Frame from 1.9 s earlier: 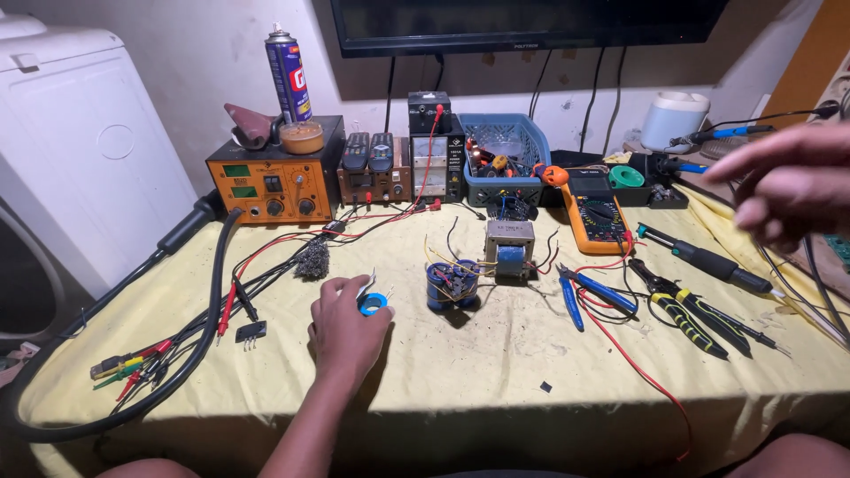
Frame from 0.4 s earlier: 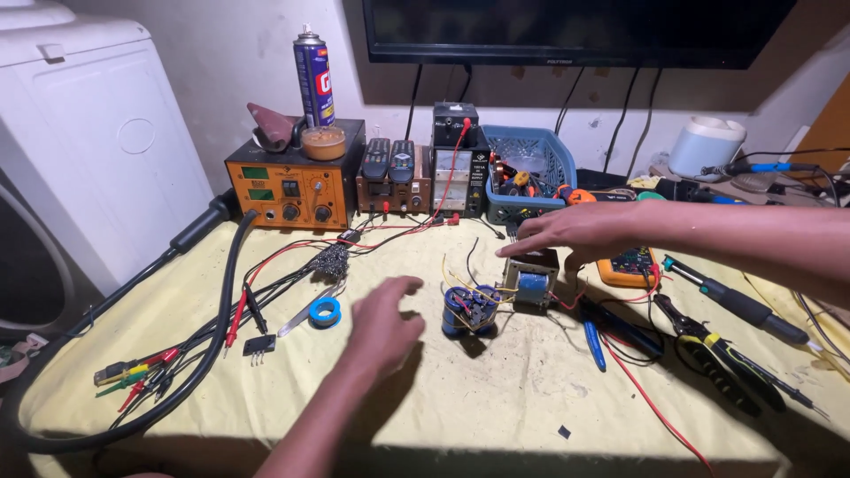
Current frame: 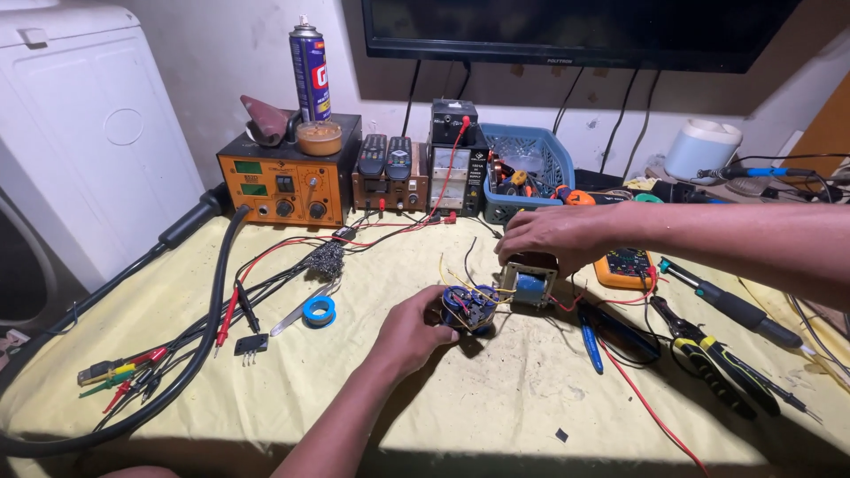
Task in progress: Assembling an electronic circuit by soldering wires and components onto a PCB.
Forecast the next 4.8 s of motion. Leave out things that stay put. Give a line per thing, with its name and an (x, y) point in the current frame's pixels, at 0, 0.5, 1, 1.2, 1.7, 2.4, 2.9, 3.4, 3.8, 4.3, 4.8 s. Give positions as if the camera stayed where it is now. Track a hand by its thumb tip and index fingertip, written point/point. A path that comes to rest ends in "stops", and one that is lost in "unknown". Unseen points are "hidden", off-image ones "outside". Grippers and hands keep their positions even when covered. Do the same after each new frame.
metal transformer with wires: (530, 278) (553, 266) (588, 306) (551, 329) (470, 352) (472, 360) (486, 350) (490, 350) (486, 343) (485, 343) (455, 329)
blue twin-capacitor assembly: (469, 309) (474, 307) (492, 293) (487, 291) (487, 291) (487, 291) (487, 291) (491, 291) (493, 289) (504, 285) (508, 291)
left hand: (451, 339)/(453, 296) (460, 332)/(462, 295) (479, 324)/(479, 285) (445, 334)/(451, 300) (499, 422)/(440, 362) (504, 390)/(434, 353) (470, 368)/(466, 316) (549, 354)/(484, 319) (527, 336)/(484, 315) (506, 344)/(485, 315) (476, 329)/(467, 300)
right hand: (564, 272)/(503, 265) (575, 281)/(573, 249) (597, 319)/(613, 285) (549, 346)/(578, 310) (453, 383)/(499, 349) (461, 338)/(494, 355) (571, 264)/(560, 276) (510, 314)/(488, 262) (507, 305)/(491, 269) (516, 303)/(508, 270) (520, 311)/(513, 278)

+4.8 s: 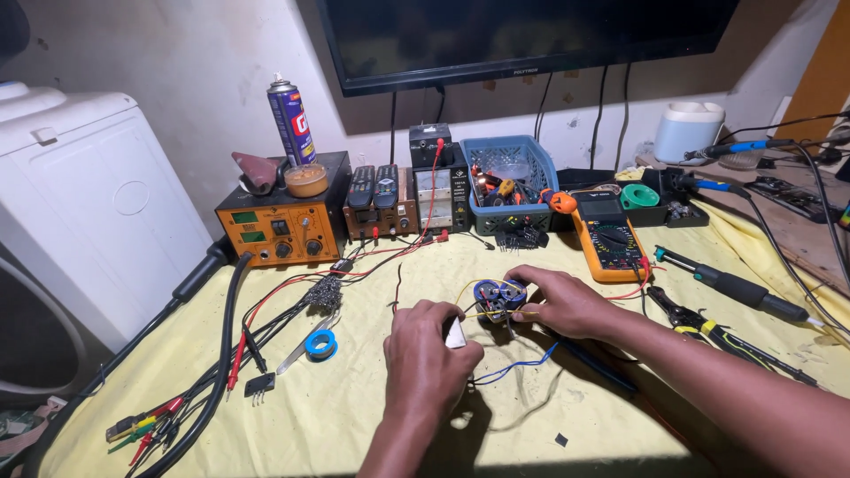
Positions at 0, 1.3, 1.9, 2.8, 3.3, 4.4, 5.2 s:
metal transformer with wires: (445, 345) (384, 343) (382, 346) (384, 336) (376, 329) stops
blue twin-capacitor assembly: (498, 300) (499, 303) (504, 314) stops
blue-handled flush cutters: (595, 364) (595, 364) (595, 364) (595, 364) (595, 364) (595, 364) (565, 347)
left hand: (466, 342)/(457, 315) (389, 349)/(407, 321) (391, 358)/(402, 322) (386, 340)/(399, 313) (403, 310)/(424, 290) (471, 333)/(474, 327) (462, 304)/(467, 310)
right hand: (514, 318)/(504, 286) (501, 331)/(517, 310) (489, 338)/(525, 327) (496, 353)/(527, 304) (504, 352)/(527, 304) (496, 315)/(493, 319) (567, 344)/(559, 329)

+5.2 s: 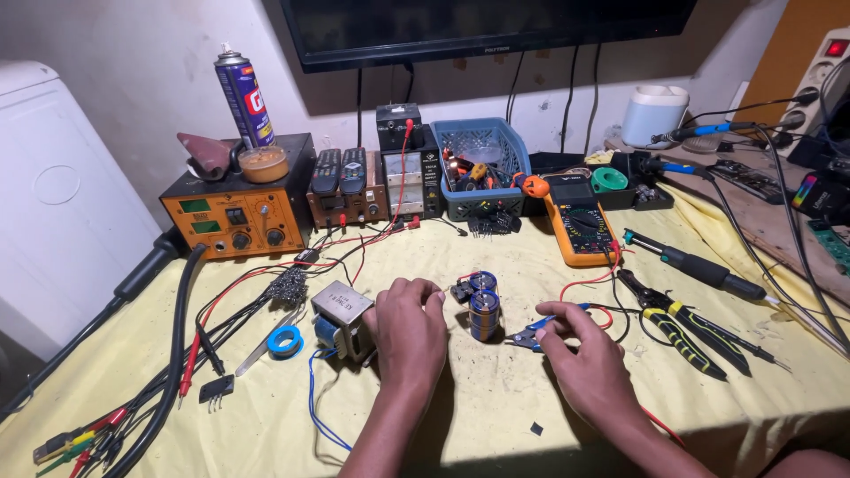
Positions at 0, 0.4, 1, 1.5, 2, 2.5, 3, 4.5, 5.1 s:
blue-handled soldering iron: (704, 130) (704, 130) (704, 130) (704, 130) (704, 130) (704, 130) (699, 133) (547, 332) (541, 329)
blue-handled flush cutters: (542, 335) (545, 329) (543, 327) (543, 326) (545, 326) (558, 322) stops
right hand: (543, 330)/(535, 316) (542, 342)/(534, 327) (539, 342)/(531, 327) (540, 341)/(531, 327) (542, 341)/(532, 328) (590, 241)/(582, 230) (700, 129)/(695, 123) (504, 311)/(504, 294) (500, 310)/(500, 293)

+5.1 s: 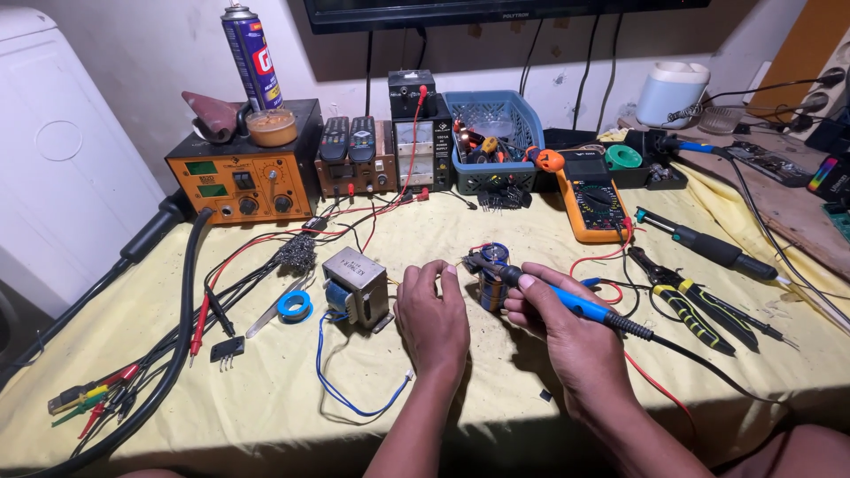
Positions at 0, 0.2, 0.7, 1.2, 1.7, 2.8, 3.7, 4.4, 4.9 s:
blue-handled soldering iron: (566, 299) (564, 301) (558, 309) (557, 309) (563, 308) (557, 322) (557, 319) (564, 319) (557, 315)
right hand: (524, 279)/(521, 263) (522, 281)/(519, 266) (514, 286)/(513, 267) (517, 287)/(516, 270) (524, 281)/(522, 272) (524, 296)/(519, 280) (525, 296)/(522, 279) (537, 290)/(529, 281) (529, 299)/(526, 278)

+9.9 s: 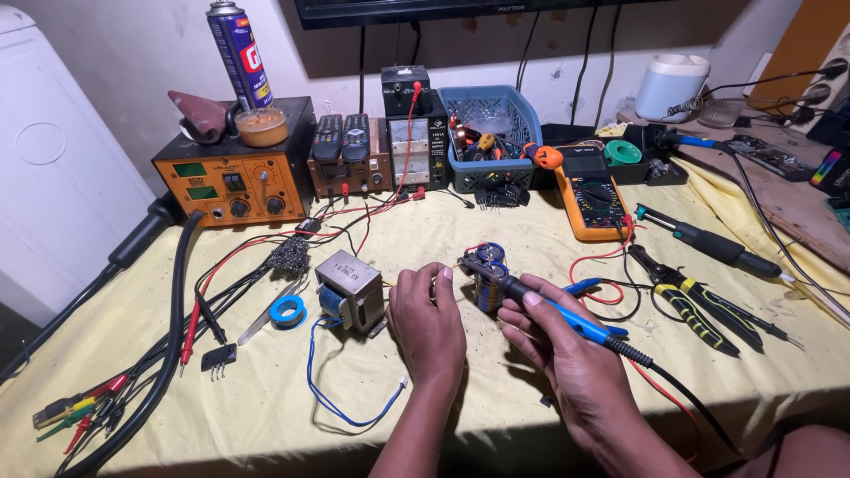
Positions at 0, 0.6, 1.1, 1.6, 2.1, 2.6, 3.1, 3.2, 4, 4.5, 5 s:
blue-handled soldering iron: (564, 315) (570, 306) (562, 302) (560, 305) (572, 312) (562, 325) (548, 319) (545, 323) (564, 291) (517, 259) (521, 253)
left hand: (443, 272)/(447, 272) (446, 270)/(448, 270) (448, 270)/(450, 271) (448, 272)/(450, 271) (449, 274)/(452, 274) (445, 275)/(448, 274) (438, 280)/(443, 281) (438, 279)/(443, 280) (450, 278)/(451, 283) (444, 281)/(447, 286) (458, 313)/(460, 280)
right hand: (527, 296)/(521, 278) (536, 291)/(534, 271) (526, 285)/(523, 268) (527, 289)/(521, 273) (531, 291)/(521, 276) (523, 310)/(518, 283) (510, 310)/(504, 282) (504, 312)/(499, 284) (520, 271)/(519, 256) (478, 292)/(490, 237) (480, 293)/(491, 235)

